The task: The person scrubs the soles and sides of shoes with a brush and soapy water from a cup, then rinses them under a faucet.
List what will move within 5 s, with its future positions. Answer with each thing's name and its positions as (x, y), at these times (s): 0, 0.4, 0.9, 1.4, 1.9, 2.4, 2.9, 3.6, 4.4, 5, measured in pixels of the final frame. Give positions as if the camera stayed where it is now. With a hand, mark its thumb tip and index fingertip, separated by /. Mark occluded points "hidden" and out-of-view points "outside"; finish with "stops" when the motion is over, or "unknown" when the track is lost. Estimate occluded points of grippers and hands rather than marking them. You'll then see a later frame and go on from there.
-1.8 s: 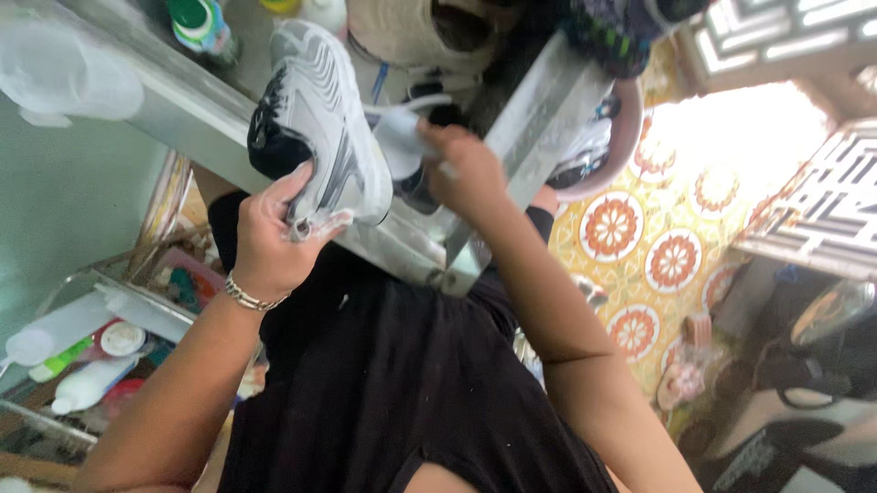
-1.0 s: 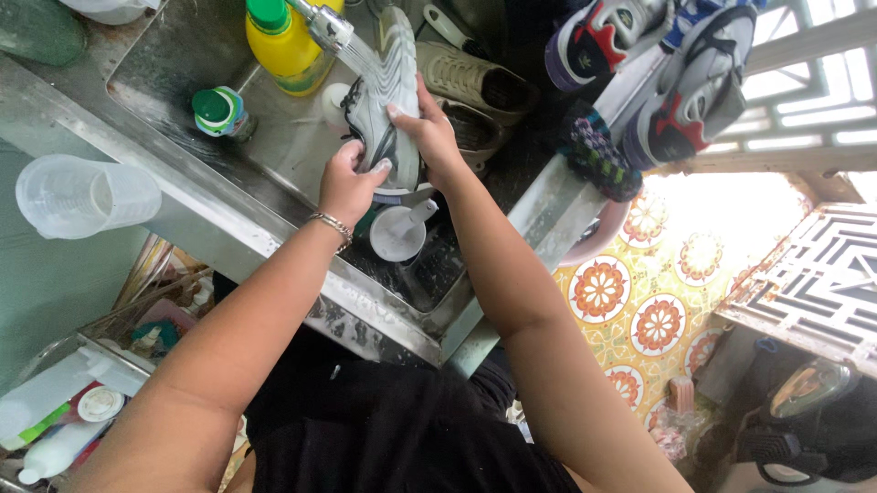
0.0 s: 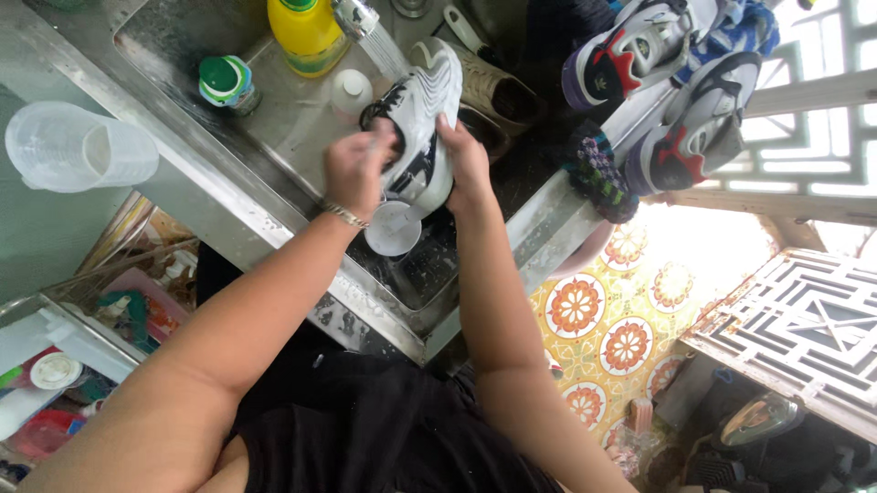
grey and white sneaker with black laces: (418, 126) (414, 176) (349, 185) (336, 187) (343, 192) (371, 186) (372, 177) (371, 178) (379, 183) (377, 176)
clear plastic measuring jug: (82, 148) (82, 148) (82, 148) (156, 163) (439, 235) (474, 130) (446, 127) (441, 127) (457, 103) (466, 96)
left hand: (383, 126)/(393, 150) (368, 143)/(407, 138) (366, 163)/(359, 125) (357, 155)/(363, 131) (349, 145)/(369, 124) (392, 164)/(376, 127) (399, 167)/(377, 122) (403, 170)/(376, 117) (409, 176)/(375, 118) (392, 158)/(378, 127)
right hand: (441, 115)/(425, 108) (456, 190)/(431, 175) (409, 154)/(432, 134) (105, 214)/(141, 134) (460, 277)/(456, 173) (517, 106)/(465, 113) (463, 97)/(440, 104) (459, 94)/(439, 106) (486, 67)/(453, 80) (509, 88)/(465, 74)

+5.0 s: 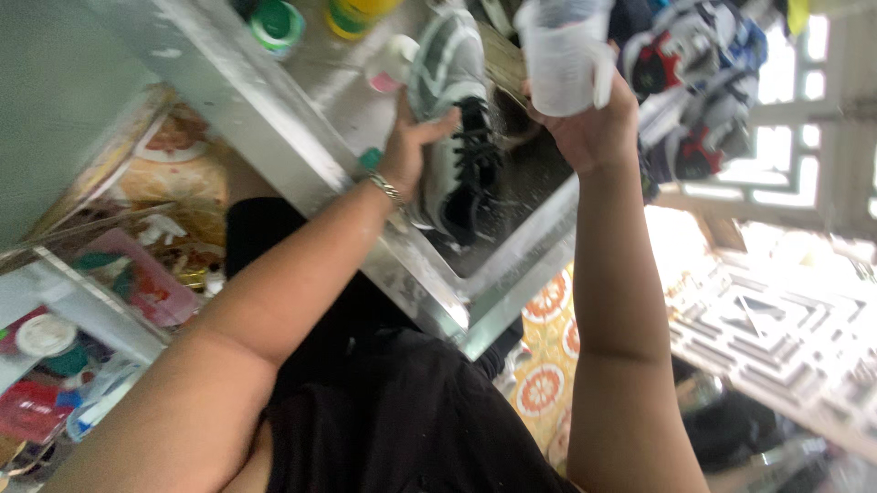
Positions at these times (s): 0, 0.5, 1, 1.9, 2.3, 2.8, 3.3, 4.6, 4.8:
grey and white sneaker with black laces: (455, 126) (444, 97) (451, 112) (523, 115) (551, 46) (536, 13) (514, 53) stops
clear plastic measuring jug: (565, 55) outside outside outside stops
beige lace-up sneaker: (497, 108) (497, 108) (497, 108) (497, 108) (497, 108) (497, 108) (494, 101) (535, 90) (560, 74)
left hand: (452, 113)/(432, 79) (434, 97)/(451, 111) (436, 92)/(450, 99) (493, 88)/(512, 106) (496, 78)/(497, 89) (478, 62)/(475, 67) (475, 56)/(476, 59) (518, 22)/(518, 17) unknown
right hand: (608, 54)/(558, 33) (166, 34)/outside (109, 28)/outside (492, 204)/(526, 159) (561, 88)/(551, 69) (549, 30)/(564, 43) (483, 111)/(490, 110) (541, 100)/(528, 76) (556, 102)/(551, 75)

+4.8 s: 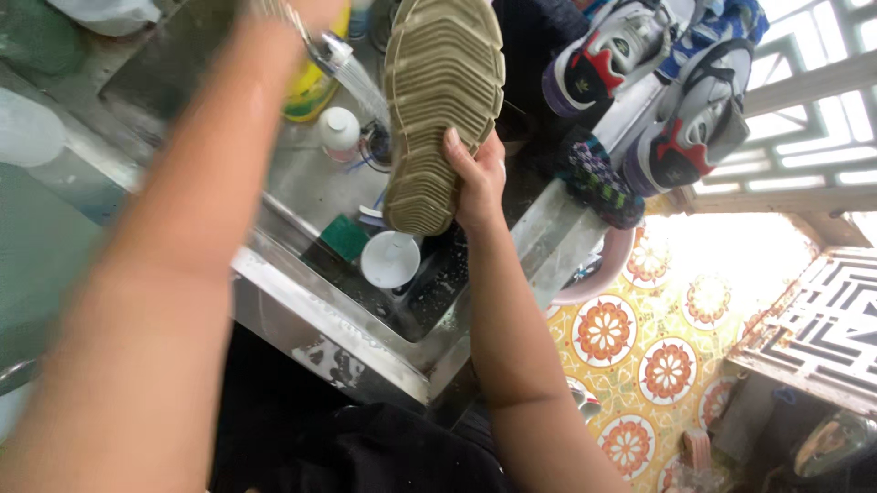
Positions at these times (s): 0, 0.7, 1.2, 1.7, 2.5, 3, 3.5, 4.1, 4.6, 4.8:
beige lace-up sneaker: (438, 110) (434, 168) (339, 261) (291, 295) (292, 263) (344, 333) (361, 320) (367, 308) (369, 312) (364, 307)
pale blue scrub brush: (393, 257) (393, 257) (388, 273) (377, 238) (463, 268) (463, 291) (424, 314) (437, 294) (426, 316) (407, 295)
right hand: (452, 135)/(449, 108) (513, 134)/(469, 107) (381, 252)/(368, 236) (385, 241)/(385, 234) (461, 314)/(473, 263) (463, 318)/(475, 301) (432, 345)/(444, 327) (428, 344)/(441, 326) (439, 335)/(446, 314) (423, 335)/(428, 312)

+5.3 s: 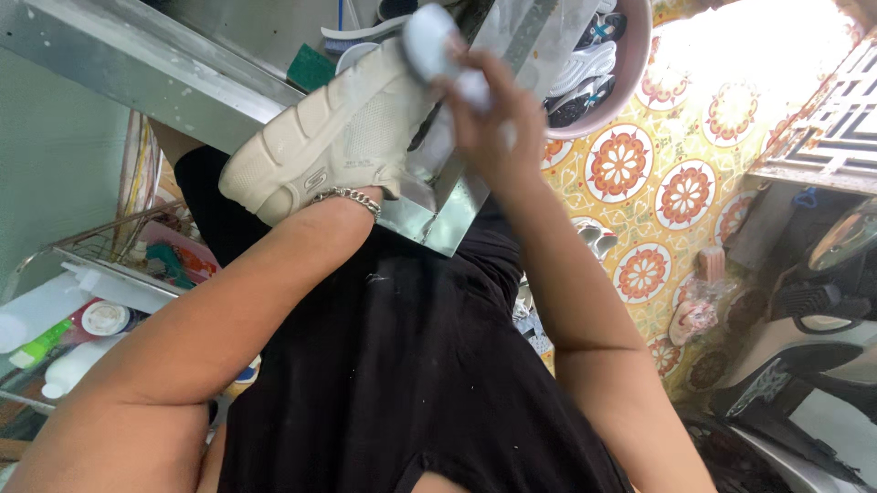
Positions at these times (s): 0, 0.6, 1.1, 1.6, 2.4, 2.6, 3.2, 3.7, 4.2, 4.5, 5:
beige lace-up sneaker: (333, 134) (335, 128) (330, 125) (341, 160) (339, 159) (340, 160) (342, 157) (342, 159) (339, 158) (339, 152) (342, 159)
pale blue scrub brush: (443, 55) (398, 96) (456, 68) (441, 96) (377, 141) (404, 78) (414, 93) (382, 160) (353, 193) (360, 164) (386, 153)
left hand: (406, 173)/(384, 152) (411, 137)/(389, 121) (407, 123)/(385, 110) (396, 156)/(390, 142) (372, 178)/(378, 159) (372, 181)/(379, 159) (371, 179)/(371, 160) (384, 168)/(387, 134) (377, 159)/(376, 126) (388, 175)/(386, 127) (377, 176)/(377, 149)
right hand: (430, 90)/(448, 62) (431, 123)/(436, 87) (440, 104)/(459, 76) (433, 124)/(451, 95) (405, 149)/(409, 111) (401, 124)/(408, 86) (412, 147)/(411, 103) (406, 170)/(394, 132) (387, 217)/(375, 180) (384, 199)/(376, 163) (393, 173)/(394, 134)

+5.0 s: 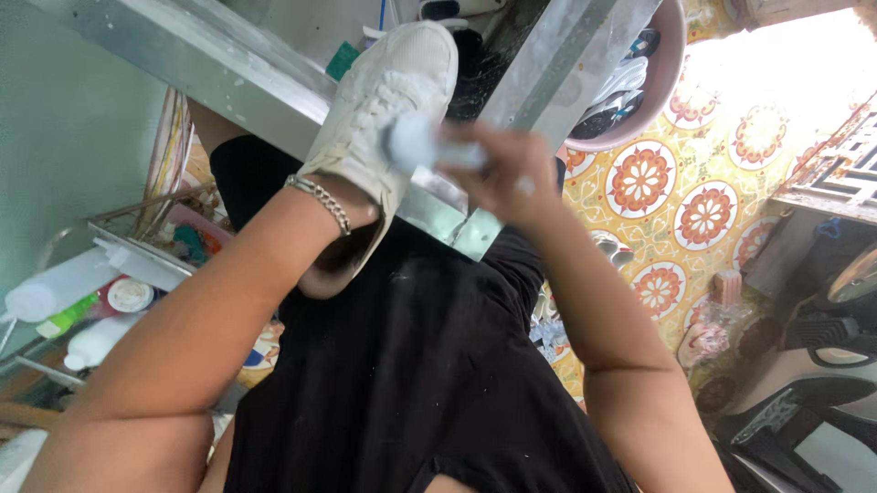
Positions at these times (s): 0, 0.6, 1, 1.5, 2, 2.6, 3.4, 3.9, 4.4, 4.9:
beige lace-up sneaker: (375, 147) (374, 142) (370, 142) (368, 142) (361, 139) (361, 132) (367, 148) (372, 137) (363, 141) (372, 134)
pale blue scrub brush: (426, 145) (436, 124) (486, 49) (429, 125) (425, 91) (439, 74) (476, 63) (406, 159) (465, 60) (410, 165)
left hand: (409, 167)/(411, 139) (413, 145)/(423, 112) (407, 138)/(415, 106) (397, 152)/(400, 132) (400, 144)/(396, 107) (383, 159)/(384, 140) (399, 161)/(397, 127) (390, 161)/(393, 133) (376, 154)/(374, 134) (379, 130)/(378, 116)
right hand: (430, 165)/(436, 126) (443, 145)/(455, 109) (462, 90)/(483, 53) (442, 136)/(462, 97) (435, 128)/(449, 95) (446, 119)/(462, 81) (468, 104)/(486, 64) (433, 165)/(436, 122) (444, 120)/(455, 82) (424, 175)/(424, 134)

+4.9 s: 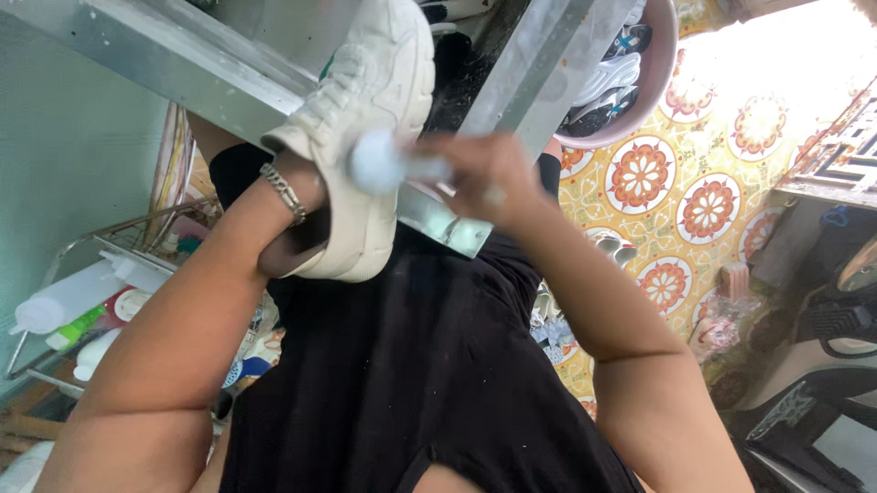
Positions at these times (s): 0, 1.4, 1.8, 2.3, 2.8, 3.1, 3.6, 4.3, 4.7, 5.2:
beige lace-up sneaker: (359, 137) (221, 101) (228, 102) (285, 97) (374, 110) (386, 111) (407, 105) (408, 102) (421, 95) (419, 93)
pale blue scrub brush: (392, 163) hidden hidden (426, 65) (407, 110) (431, 105) (434, 131) (438, 124) (406, 176) (411, 169)
left hand: (365, 133)/(364, 120) (270, 214)/(232, 130) (269, 215)/(237, 132) (312, 204)/(282, 98) (377, 205)/(375, 113) (389, 201)/(382, 138) (404, 206)/(375, 162) (415, 201)/(395, 154) stops
right hand: (406, 173)/(404, 132) (363, 94)/(366, 85) (364, 99)/(366, 86) (431, 123)/(425, 43) (407, 158)/(419, 129) (423, 150)/(434, 120) (442, 149)/(455, 123) (436, 165)/(448, 136) (435, 179)/(448, 146) (442, 181)/(454, 148)

